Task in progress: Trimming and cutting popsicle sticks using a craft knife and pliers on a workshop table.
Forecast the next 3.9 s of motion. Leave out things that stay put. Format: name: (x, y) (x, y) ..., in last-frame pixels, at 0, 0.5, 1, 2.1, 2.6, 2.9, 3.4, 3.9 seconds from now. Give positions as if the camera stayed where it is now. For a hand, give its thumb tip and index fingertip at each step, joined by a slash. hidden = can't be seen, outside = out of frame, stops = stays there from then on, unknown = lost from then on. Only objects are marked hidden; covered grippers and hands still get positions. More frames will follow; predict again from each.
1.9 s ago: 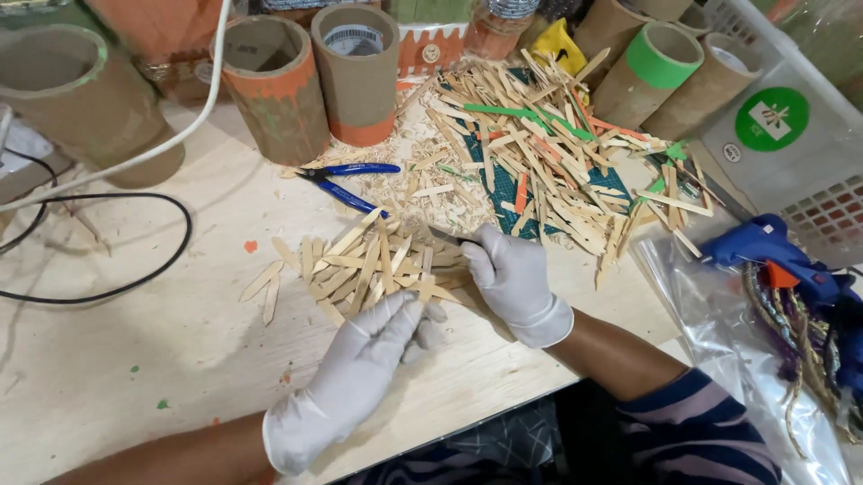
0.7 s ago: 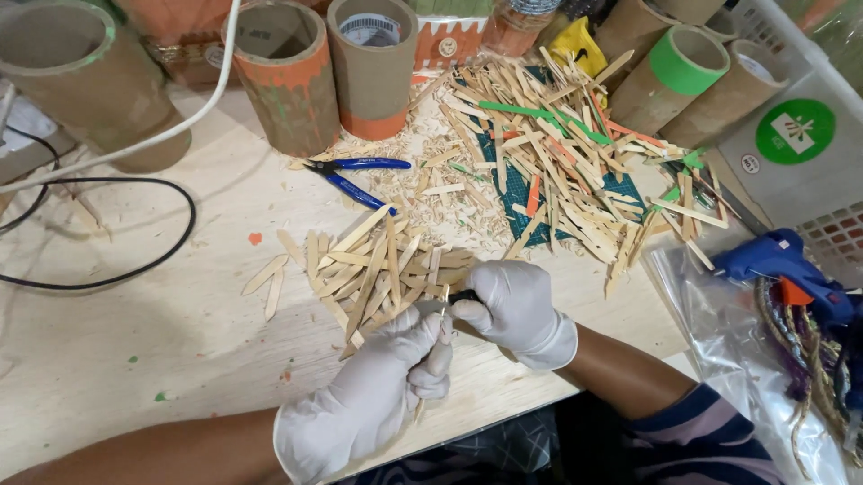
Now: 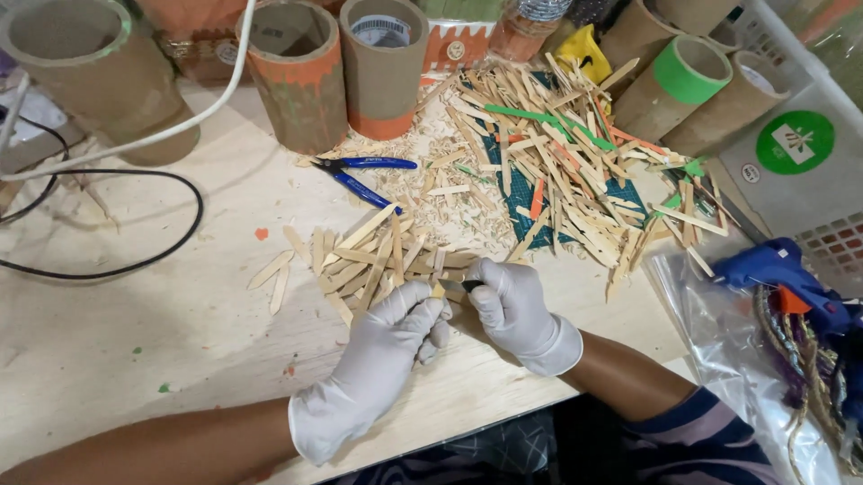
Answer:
craft knife with black and yellow handle: (472, 286) (458, 293) (482, 243) (480, 231) (467, 296) (461, 300) (464, 289) (489, 258)
plain wooden popsicle stick: (436, 294) (439, 294) (442, 311) (479, 405) (439, 306) (440, 300) (436, 309) (438, 318)
left hand: (439, 301)/(446, 317) (442, 306)/(445, 328) (445, 323)/(445, 349) (478, 414)/(473, 446) (441, 314)/(447, 331) (439, 312)/(452, 324) (439, 313)/(459, 301) (439, 332)/(441, 356)
right hand: (480, 292)/(476, 297) (462, 302)/(473, 295) (484, 253)/(488, 262) (476, 244)/(493, 250) (474, 305)/(475, 302) (465, 310)/(469, 303) (465, 303)/(483, 294) (497, 263)/(500, 279)

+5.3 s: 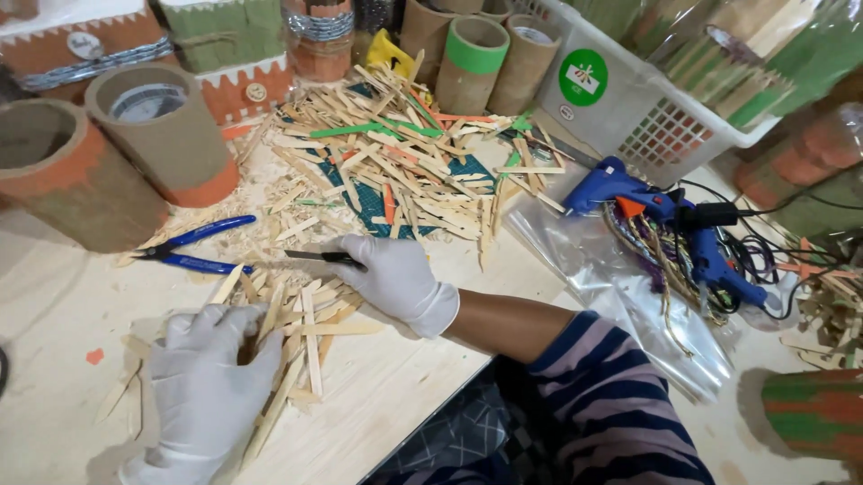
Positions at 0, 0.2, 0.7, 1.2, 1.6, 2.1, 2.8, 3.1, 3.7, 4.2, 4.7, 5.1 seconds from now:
craft knife with black and yellow handle: (334, 257) (337, 252) (459, 142) (512, 145) (411, 170) (290, 264) (278, 283) (282, 289) (280, 293) (272, 300) (270, 301) (302, 184)
plain wooden popsicle stick: hidden hidden hidden hidden hidden (261, 293) (260, 304) (261, 309) (260, 316) (267, 313) (263, 318) (251, 335)
left hand: (278, 336)/(262, 312) (271, 325)/(251, 302) (256, 327)/(229, 342) (246, 327)/(231, 333) (264, 334)/(258, 332) (277, 316)/(259, 294) (257, 302)/(274, 312) (254, 303)/(275, 322) (247, 305)/(264, 333) (267, 308)/(274, 341) (263, 315)/(273, 354) (233, 330)/(258, 365)
right hand: (325, 266)/(330, 249) (333, 264)/(359, 256) (451, 152)/(458, 158) (514, 168)/(522, 160) (389, 188)/(393, 186) (252, 287)/(259, 280) (275, 292)/(291, 297) (272, 300)/(288, 301) (271, 300)/(287, 301) (254, 313)/(288, 309) (251, 314)/(305, 306) (305, 194)/(337, 225)

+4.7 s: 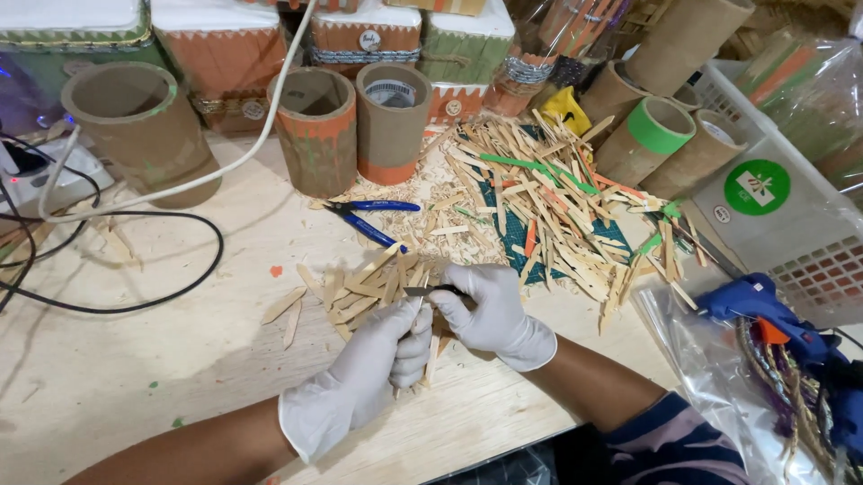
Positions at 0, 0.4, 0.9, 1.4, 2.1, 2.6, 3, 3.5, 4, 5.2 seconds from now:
craft knife with black and yellow handle: (444, 288) (493, 201) (442, 297) (492, 201) (451, 291) (445, 292) (481, 230) (465, 272) (501, 242) (443, 287)
plain wooden popsicle stick: (419, 299) (417, 310) (419, 304) (449, 345) (427, 301) (426, 315) (431, 304) (431, 297) (429, 234) (423, 301)
left hand: (419, 297)/(417, 333) (406, 300)/(413, 337) (419, 304)/(424, 337) (443, 356)/(448, 393) (421, 300)/(426, 319) (424, 308)/(419, 334) (433, 314)/(433, 336) (429, 309)/(435, 318) (425, 300)/(426, 289) (423, 305)/(430, 328)
right hand: (432, 294)/(462, 304) (491, 209)/(506, 245) (434, 304)/(446, 315) (493, 213)/(511, 243) (444, 295)/(429, 279) (439, 296)/(467, 305) (475, 239)/(490, 265) (461, 276)/(446, 283) (479, 233)/(484, 244) (439, 291)/(450, 307)

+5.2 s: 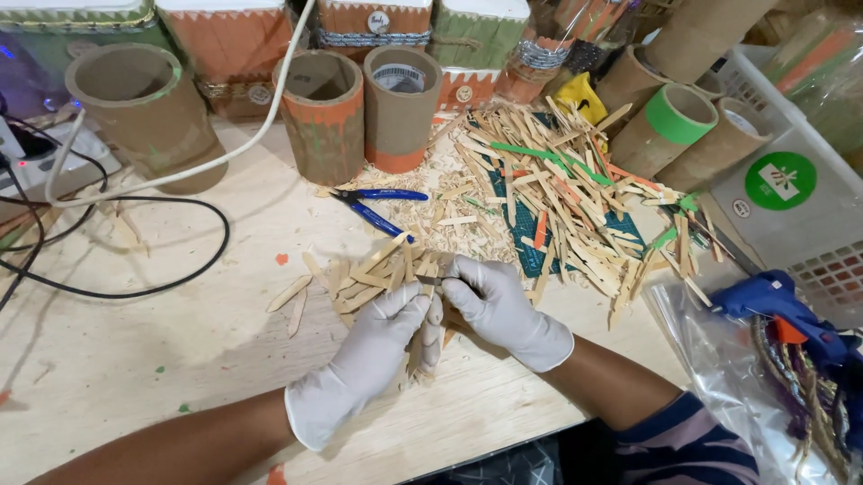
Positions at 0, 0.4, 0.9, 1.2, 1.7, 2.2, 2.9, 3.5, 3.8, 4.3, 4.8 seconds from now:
craft knife with black and yellow handle: (450, 282) (449, 292) (505, 206) (482, 266) (464, 294) (454, 297) (509, 209) (458, 292) (459, 301) (495, 215) (451, 289)
plain wooden popsicle stick: (429, 295) (430, 310) (452, 340) (436, 297) (435, 303) (434, 300) (459, 362) (444, 304) (442, 316) (447, 314) (432, 300)
left hand: (430, 299)/(436, 322) (431, 304)/(430, 332) (443, 356)/(438, 393) (433, 312)/(439, 338) (432, 300)/(438, 329) (438, 310)/(441, 333) (465, 376)/(459, 411) (436, 307)/(444, 325) (439, 322)/(442, 346) (449, 330)/(447, 350) (426, 302)/(436, 328)
right hand: (446, 286)/(457, 301) (438, 297)/(463, 306) (504, 207)/(522, 241) (484, 268)/(493, 290) (459, 298)/(469, 312) (445, 302)/(465, 315) (515, 201)/(528, 237) (454, 297)/(456, 310) (452, 305)/(460, 314) (492, 219)/(511, 248) (451, 291)/(457, 307)

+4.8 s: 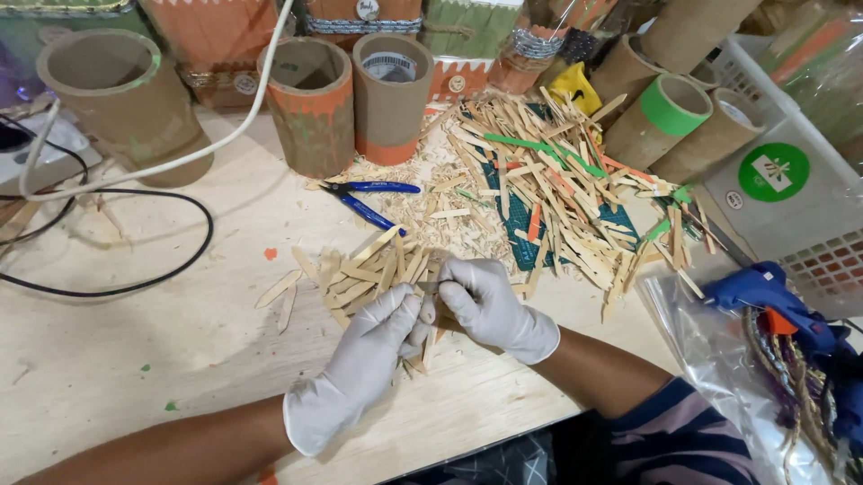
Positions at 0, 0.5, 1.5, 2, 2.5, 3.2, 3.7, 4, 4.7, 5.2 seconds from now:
craft knife with black and yellow handle: (441, 286) (444, 298) (490, 211) (444, 284) (447, 288) (449, 305) (456, 305) (493, 204) (487, 209) (499, 188)
plain wooden popsicle stick: (422, 296) (428, 317) (425, 278) (420, 290) (427, 300) (432, 310) (431, 328) (447, 350) (427, 291) hidden
left hand: (417, 298)/(427, 325) (404, 322)/(426, 354) (421, 288)/(435, 301) (416, 294)/(425, 316) (419, 306)/(427, 333) (423, 319)/(427, 347) (424, 328)/(421, 356) (441, 363)/(441, 396) (423, 303)/(423, 290) (391, 254)/(386, 210)
right hand: (441, 288)/(448, 304) (437, 304)/(452, 313) (485, 217)/(485, 234) (438, 289)/(454, 298) (438, 294)/(454, 304) (444, 310)/(452, 319) (447, 315)/(458, 314) (489, 205)/(506, 233) (480, 214)/(495, 238) (497, 196)/(503, 213)

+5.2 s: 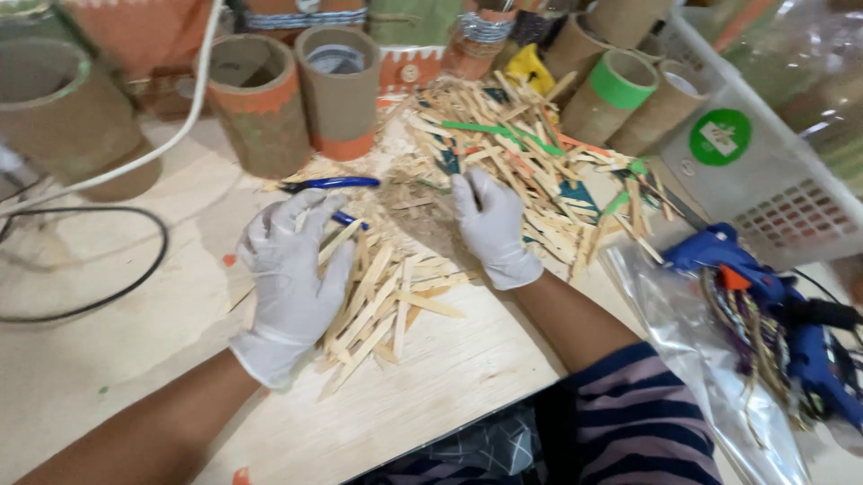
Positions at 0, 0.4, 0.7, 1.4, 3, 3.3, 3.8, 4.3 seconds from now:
craft knife with black and yellow handle: (458, 171) (470, 180) (584, 164) (606, 194) (589, 184) (583, 188) (593, 203) (589, 190)
left hand: (353, 245)/(344, 202) (374, 270)/(366, 227) (368, 269)/(360, 227) (362, 263)/(358, 230) (349, 250)/(339, 222) (344, 260)/(339, 223) (348, 234)/(353, 214) (327, 234)/(332, 215)
right hand: (457, 179)/(465, 196) (457, 172)/(468, 194) (560, 169)/(570, 168) (604, 188)/(611, 190) (565, 182)/(572, 183) (573, 186)/(580, 188) (588, 200)/(591, 197) (585, 189)/(588, 182)

